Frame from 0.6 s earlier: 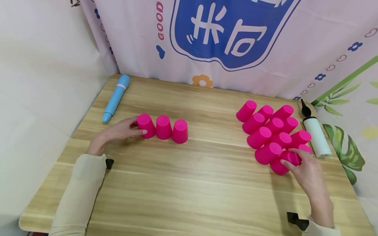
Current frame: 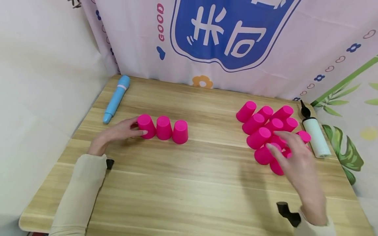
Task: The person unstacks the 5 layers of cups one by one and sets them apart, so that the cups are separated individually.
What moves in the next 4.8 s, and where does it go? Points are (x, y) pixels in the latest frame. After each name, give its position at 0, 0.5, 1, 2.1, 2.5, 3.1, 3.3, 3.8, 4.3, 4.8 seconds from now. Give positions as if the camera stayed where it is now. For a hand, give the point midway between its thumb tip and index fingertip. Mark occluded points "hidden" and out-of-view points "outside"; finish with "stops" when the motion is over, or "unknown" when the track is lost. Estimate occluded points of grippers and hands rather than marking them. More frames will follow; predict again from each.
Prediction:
pink plastic cup: (180, 132) (180, 132) (180, 134) (235, 123) (235, 124) (240, 125) stops
pink plastic cup: (164, 128) (164, 128) (164, 128) (164, 128) (164, 128) (164, 128) (164, 132) (167, 132) (223, 126) (242, 137)
right hand: (263, 142) (182, 128) (173, 130) (231, 115) (233, 116) (164, 122) (154, 126) (160, 125) (216, 118) (238, 128)

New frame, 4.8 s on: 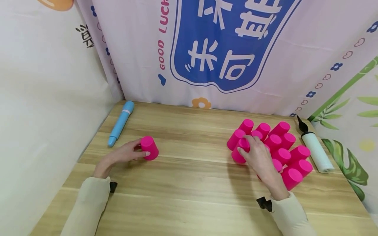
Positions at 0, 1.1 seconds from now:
pink plastic cup: (149, 148) (161, 148)
left hand: (145, 148) (155, 146)

